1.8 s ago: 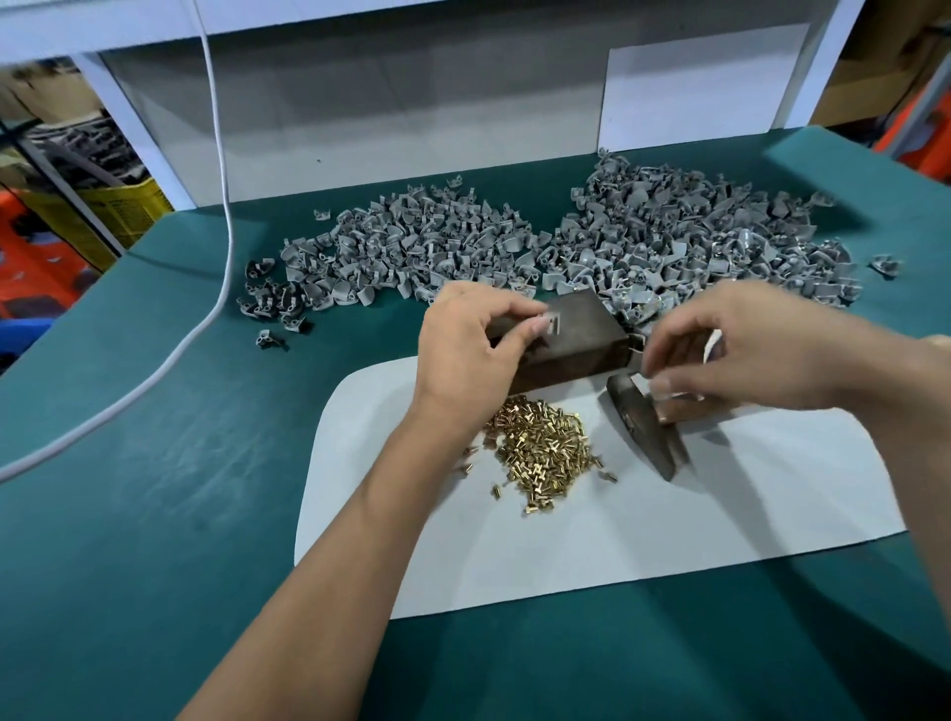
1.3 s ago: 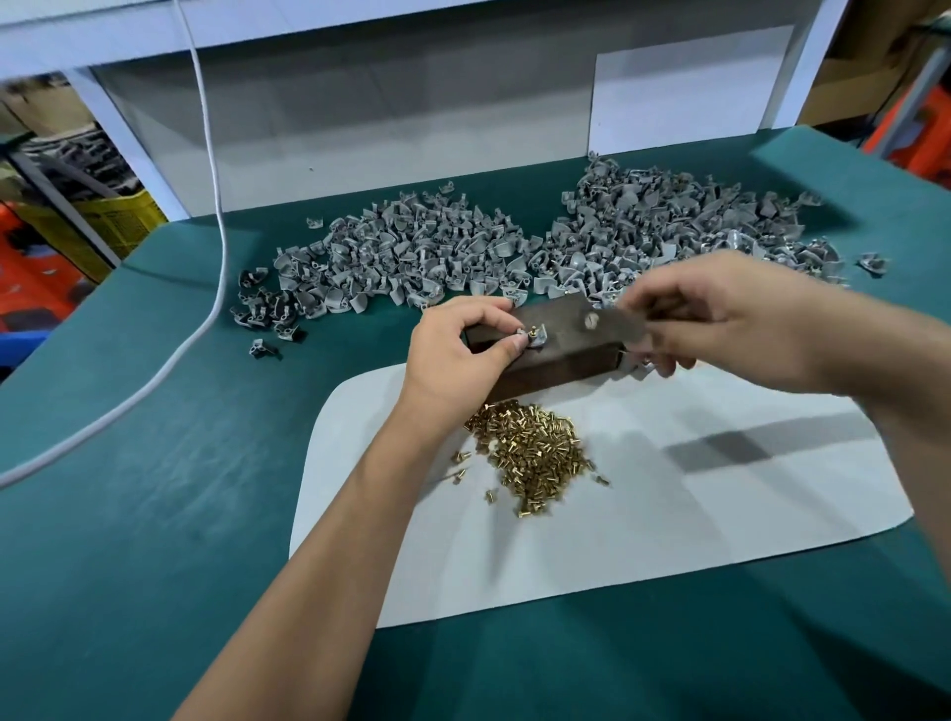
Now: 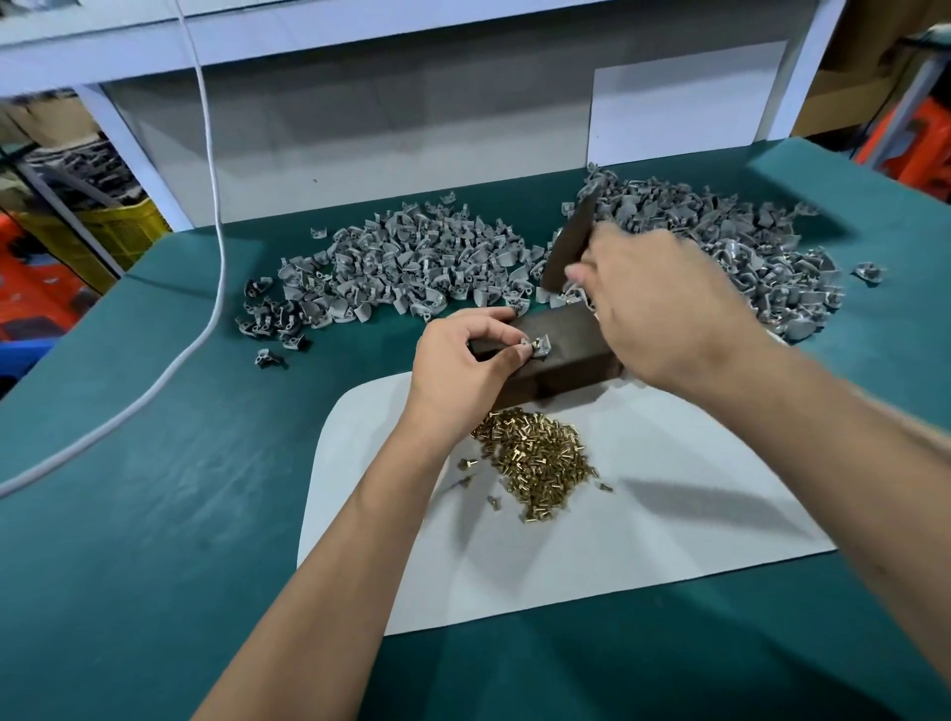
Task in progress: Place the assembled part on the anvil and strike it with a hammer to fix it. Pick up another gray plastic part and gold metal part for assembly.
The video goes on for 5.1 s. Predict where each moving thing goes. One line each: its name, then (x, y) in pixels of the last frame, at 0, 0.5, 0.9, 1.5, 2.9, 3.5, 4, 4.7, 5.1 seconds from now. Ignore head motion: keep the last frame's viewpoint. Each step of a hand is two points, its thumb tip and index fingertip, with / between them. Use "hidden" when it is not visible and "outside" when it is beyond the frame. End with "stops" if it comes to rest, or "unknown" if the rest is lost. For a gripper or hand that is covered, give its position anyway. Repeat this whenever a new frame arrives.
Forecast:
hammer with wooden handle: (569, 245) (552, 292) (565, 242) (631, 395) (651, 442) stops
left hand: (526, 349)/(530, 346) (525, 347)/(526, 348) (525, 347)/(527, 344) (518, 338)/(525, 334) (508, 315)/(515, 303) (417, 295)/(433, 299) (415, 298)/(428, 304) (369, 313)/(386, 304) (356, 302)/(384, 317)
right hand: (568, 266)/(588, 277) (562, 308)/(582, 312) (562, 272)/(581, 274) (663, 405)/(648, 403) (640, 288)/(639, 266) (557, 247)/(558, 246) (485, 316)/(492, 307) (428, 382)/(434, 368) (435, 402)/(439, 399)

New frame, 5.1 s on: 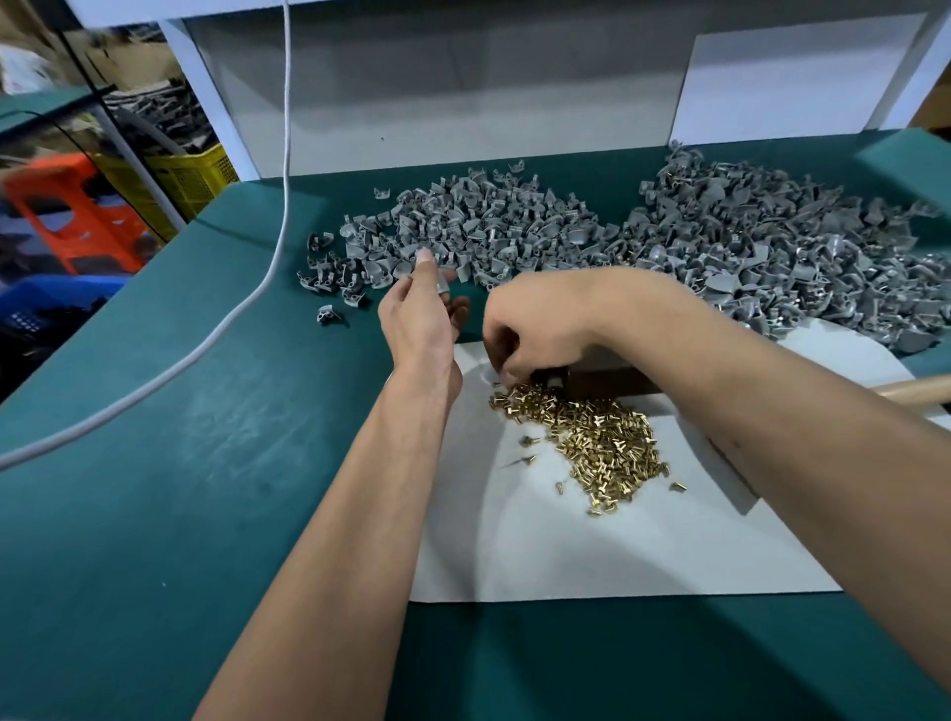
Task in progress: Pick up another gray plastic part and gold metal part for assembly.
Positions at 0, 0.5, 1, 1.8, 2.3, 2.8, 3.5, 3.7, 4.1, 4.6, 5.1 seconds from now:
small gray plastic part: (441, 281) (445, 277) (448, 278) (552, 261) (624, 300) (623, 302) (625, 309) (626, 301) (632, 297) (635, 300) (634, 305)
left hand: (427, 265)/(452, 283) (452, 288)/(435, 275) (470, 290)/(454, 282) (554, 281)/(551, 246) (614, 326)/(618, 282) (613, 324)/(615, 290) (620, 339)/(621, 302) (624, 332)/(620, 297) (619, 308)/(622, 289) (636, 326)/(631, 298) (628, 328)/(628, 301)
right hand: (500, 375)/(504, 373) (531, 342)/(536, 342) (513, 353)/(517, 353) (644, 301)/(632, 291) (648, 310)/(658, 271) (645, 306)/(672, 267) (646, 316)/(650, 297) (651, 307)/(654, 286) (656, 302)/(653, 290) (659, 301)/(657, 296) (656, 302)/(648, 301)

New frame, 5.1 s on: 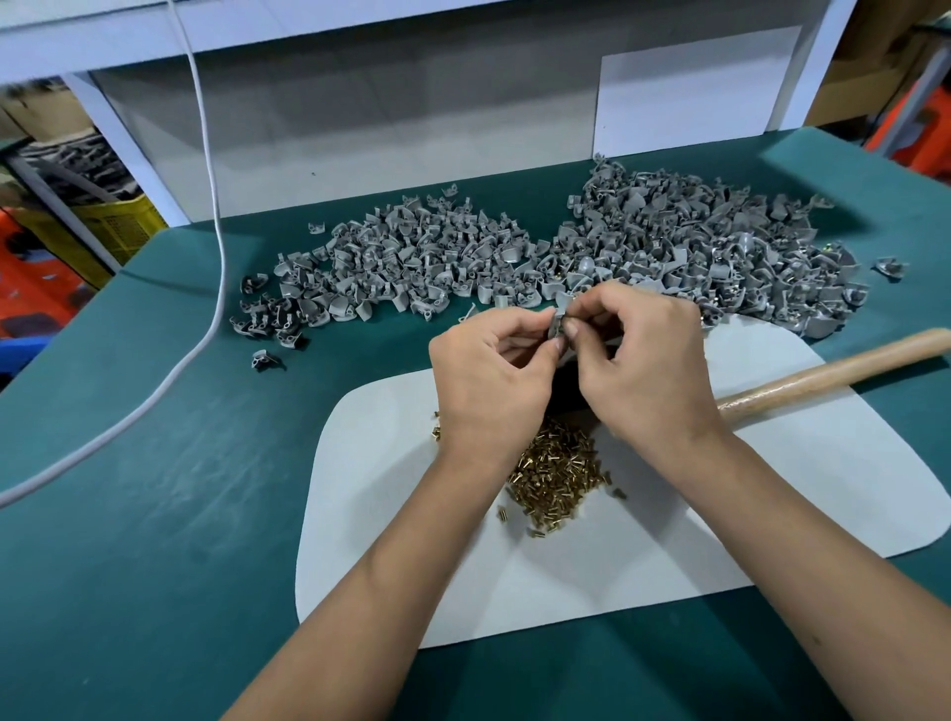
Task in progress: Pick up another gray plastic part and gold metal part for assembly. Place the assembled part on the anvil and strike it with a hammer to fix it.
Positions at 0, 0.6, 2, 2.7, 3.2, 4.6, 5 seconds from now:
hammer with wooden handle: (788, 389) (788, 389) (570, 297) (575, 286) (565, 302) (654, 456) (654, 456)
small gray plastic part: (557, 323) (553, 323) (558, 355) (557, 348) (554, 352) (605, 308) hidden
left hand: (555, 345)/(552, 319) (530, 338)/(540, 308) (541, 361)/(542, 357) (538, 358)/(542, 354) (541, 359)/(540, 356) (534, 335)/(540, 342) (509, 310)/(519, 318)
right hand: (577, 318)/(569, 317) (688, 449)/(676, 417) (580, 303)/(592, 306) (588, 281)/(600, 292) (573, 307)/(591, 312) (586, 321)/(589, 280) (646, 291)/(652, 271)

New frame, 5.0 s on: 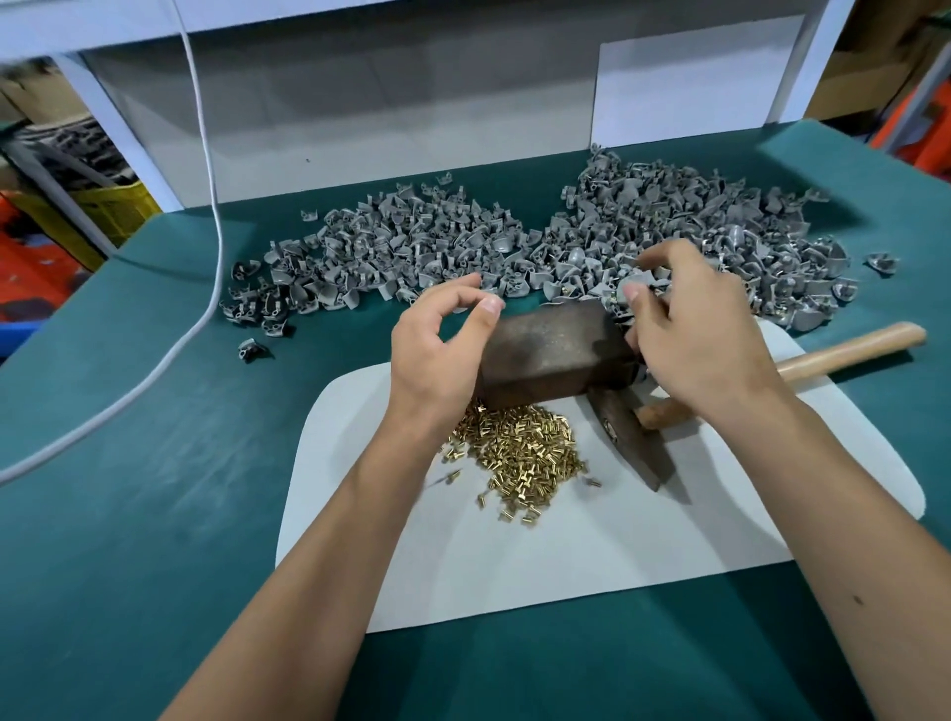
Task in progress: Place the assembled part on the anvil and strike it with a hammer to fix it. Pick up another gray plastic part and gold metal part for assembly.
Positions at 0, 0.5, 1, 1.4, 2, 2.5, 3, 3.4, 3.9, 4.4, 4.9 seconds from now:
small gray plastic part: hidden hidden hidden (438, 274) (364, 289) (368, 289) (501, 292) (538, 317) (539, 313) (543, 309) (545, 309)
left hand: (492, 298)/(504, 307) (398, 287)/(417, 294) (376, 302)/(389, 295) (434, 285)/(425, 276) (377, 289)/(373, 292) (380, 302)/(366, 290) (506, 319)/(497, 276) (534, 343)/(534, 299) (535, 338)/(533, 300) (541, 336)/(535, 298) (542, 334)/(536, 300)
right hand: (630, 281)/(637, 261) (588, 271)/(591, 268) (469, 313)/(461, 300) (451, 272)/(450, 266) (416, 358)/(411, 356) (406, 380)/(415, 383) (563, 318)/(546, 308) (558, 304)/(545, 288) (552, 306)/(546, 294) stops

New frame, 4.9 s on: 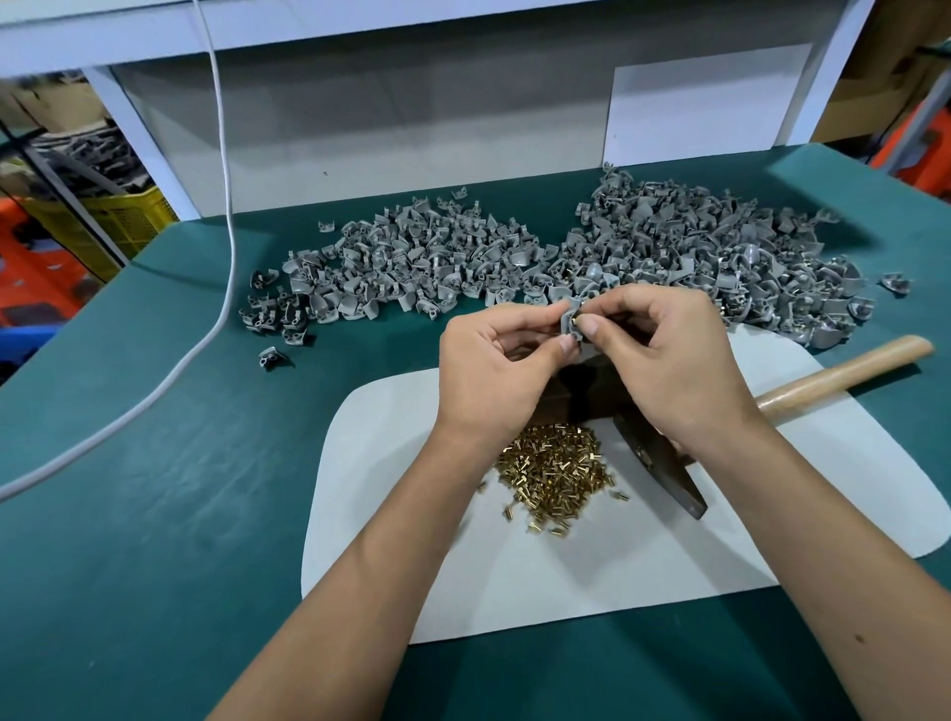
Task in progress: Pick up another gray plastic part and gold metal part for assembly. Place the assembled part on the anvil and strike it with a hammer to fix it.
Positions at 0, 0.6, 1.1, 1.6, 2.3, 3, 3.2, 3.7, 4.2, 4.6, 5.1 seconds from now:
hammer with wooden handle: (661, 464) (661, 464) (661, 464) (661, 464) (661, 464) (661, 464) (664, 462) (634, 299) (600, 300) (609, 278) (592, 305)
small gray plastic part: (572, 323) (579, 338) (569, 328) (571, 322) (572, 331) (571, 344) (575, 357) stops
left hand: (569, 347)/(563, 313) (565, 352)/(571, 322) (567, 351)/(566, 316) (555, 332)/(563, 312) (574, 357)/(574, 327) (560, 347)/(567, 331) (563, 356)/(570, 341) (556, 365)/(554, 357) stops
right hand: (586, 316)/(576, 310) (592, 331)/(577, 324) (591, 328)/(577, 312) (595, 321)/(588, 316) (589, 333)/(582, 336) (641, 380)/(652, 383) (684, 471)/(663, 434) (646, 314)/(670, 348) (609, 306)/(623, 320) (624, 274)/(635, 289) (597, 316)/(606, 321)

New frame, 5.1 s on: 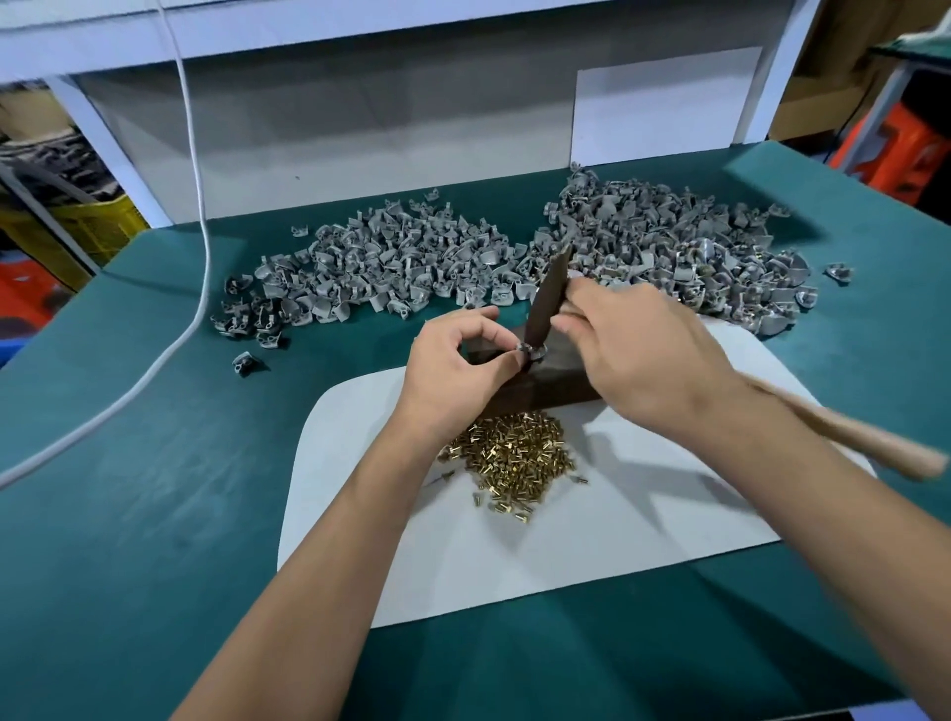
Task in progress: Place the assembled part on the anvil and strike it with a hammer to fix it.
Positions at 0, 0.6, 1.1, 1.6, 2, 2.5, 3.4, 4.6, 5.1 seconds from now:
hammer with wooden handle: (547, 299) (542, 301) (550, 305) (609, 443) (580, 319) (557, 299) (536, 302) (567, 276) (532, 295)
left hand: (520, 356)/(519, 350) (519, 355)/(516, 352) (520, 355)/(521, 351) (518, 352)/(523, 356) (513, 353)/(514, 357) (510, 340)/(518, 321) (506, 343)/(513, 331) (506, 351)/(507, 347) (510, 353)/(507, 350)
right hand: (555, 309)/(564, 314) (554, 306)/(561, 308) (561, 309)/(570, 313) (635, 446)/(612, 421) (599, 329)/(619, 356) (574, 304)/(598, 334) (553, 301)/(581, 325) (581, 289)/(603, 316) (544, 299)/(566, 318)

